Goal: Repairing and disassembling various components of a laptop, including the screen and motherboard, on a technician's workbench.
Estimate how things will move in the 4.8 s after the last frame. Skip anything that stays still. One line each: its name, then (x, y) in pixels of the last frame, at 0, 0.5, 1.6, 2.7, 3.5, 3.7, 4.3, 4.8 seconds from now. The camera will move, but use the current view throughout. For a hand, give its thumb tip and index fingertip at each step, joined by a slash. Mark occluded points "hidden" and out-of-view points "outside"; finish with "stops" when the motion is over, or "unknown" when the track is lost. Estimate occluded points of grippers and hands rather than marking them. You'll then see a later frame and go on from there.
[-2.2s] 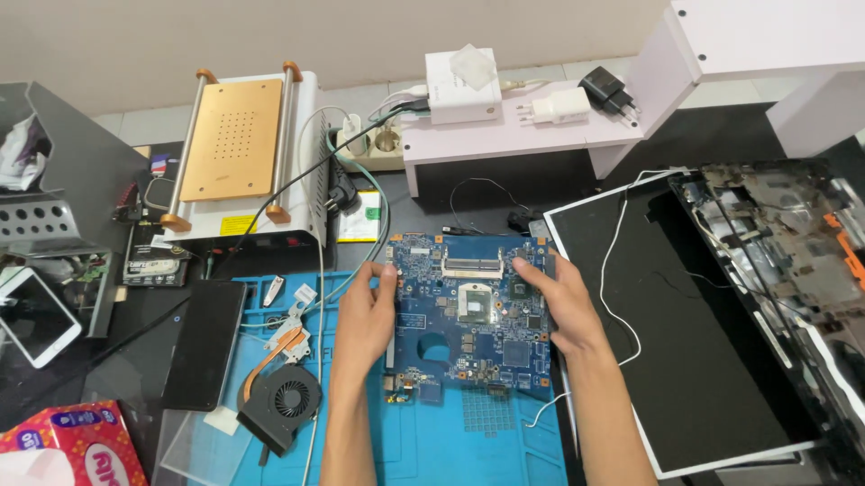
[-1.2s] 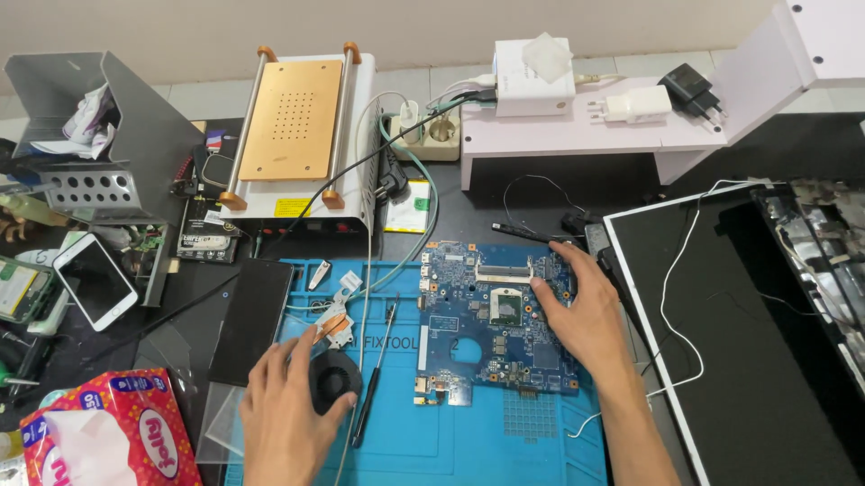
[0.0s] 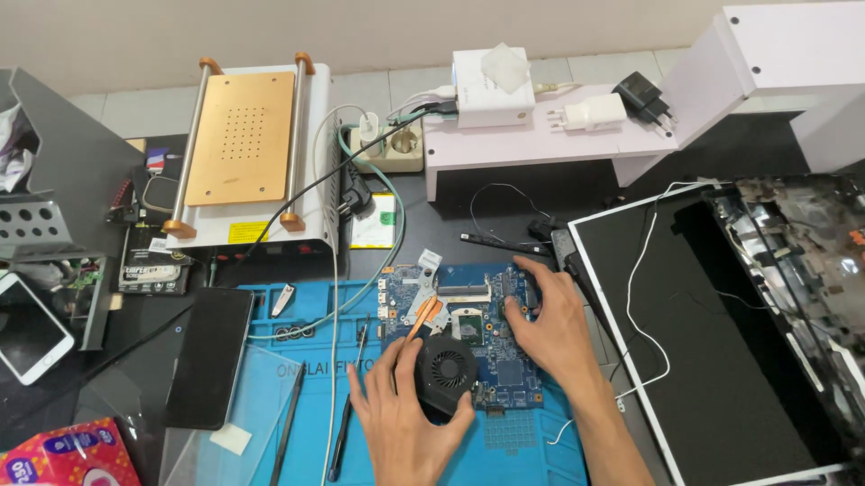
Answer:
blue laptop motherboard: (462, 331) (457, 329) (467, 348) (797, 335) (796, 329) (787, 324) (792, 324) (830, 329)
black cooling fan with copper heatsink: (441, 360) (454, 350) (474, 372) (754, 338) (751, 332) (745, 328) (753, 327) (779, 323)
left hand: (465, 402)/(415, 335) (475, 385)/(426, 331) (410, 386)/(373, 356) (742, 301)/(727, 256) (727, 283)/(712, 242) (688, 277)/(679, 243) (742, 331)/(707, 260) (780, 294)/(773, 244)
right hand: (508, 298)/(519, 256) (516, 298)/(524, 261) (502, 352)/(550, 276) (834, 357)/outside (846, 356)/outside (846, 361)/outside (847, 349)/outside (861, 356)/outside

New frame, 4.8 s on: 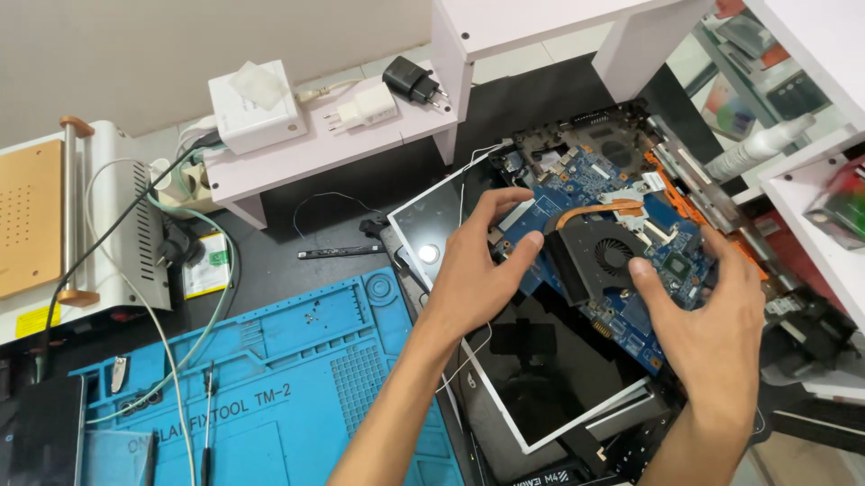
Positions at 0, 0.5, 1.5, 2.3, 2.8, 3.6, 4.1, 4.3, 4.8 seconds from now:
blue laptop motherboard: (608, 250) (603, 254) (586, 247) stops
black cooling fan with copper heatsink: (599, 251) (599, 253) (582, 241) stops
black-handled screwdriver: (208, 435) (208, 435) (191, 439) outside outside (163, 457) stops
left hand: (537, 236)/(525, 191) (523, 233)/(517, 201) (244, 457)/(222, 443) outside outside (330, 411)/(303, 370) (364, 404)/(356, 362) (372, 404)/(366, 362) (377, 403)/(368, 358)
right hand: (637, 266)/(708, 231) (639, 282)/(704, 247) (394, 438)/(388, 419) (352, 443)/(344, 422) (318, 464)/(303, 437) (405, 431)/(390, 417) (412, 439)/(394, 414) (418, 445)/(398, 419) (420, 443)/(393, 418)

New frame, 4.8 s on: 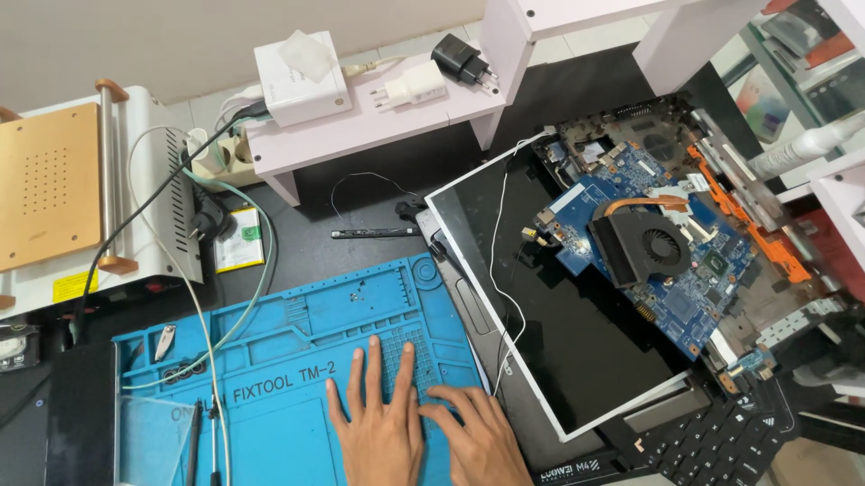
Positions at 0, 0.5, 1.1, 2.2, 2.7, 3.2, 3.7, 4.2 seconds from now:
left hand: (413, 393)/(408, 347) (409, 395)/(402, 348) (408, 385)/(408, 384) (408, 382)/(407, 371) (406, 382)/(405, 373) (442, 394)/(437, 382) (490, 397)/(475, 370) (487, 379)/(470, 347)
right hand: (455, 436)/(428, 409) (451, 429)/(428, 412) (570, 369)/(582, 358) (643, 325)/(659, 291) (649, 328)/(656, 291) (559, 429)/(565, 364) (541, 440)/(542, 368) (543, 436)/(543, 368)

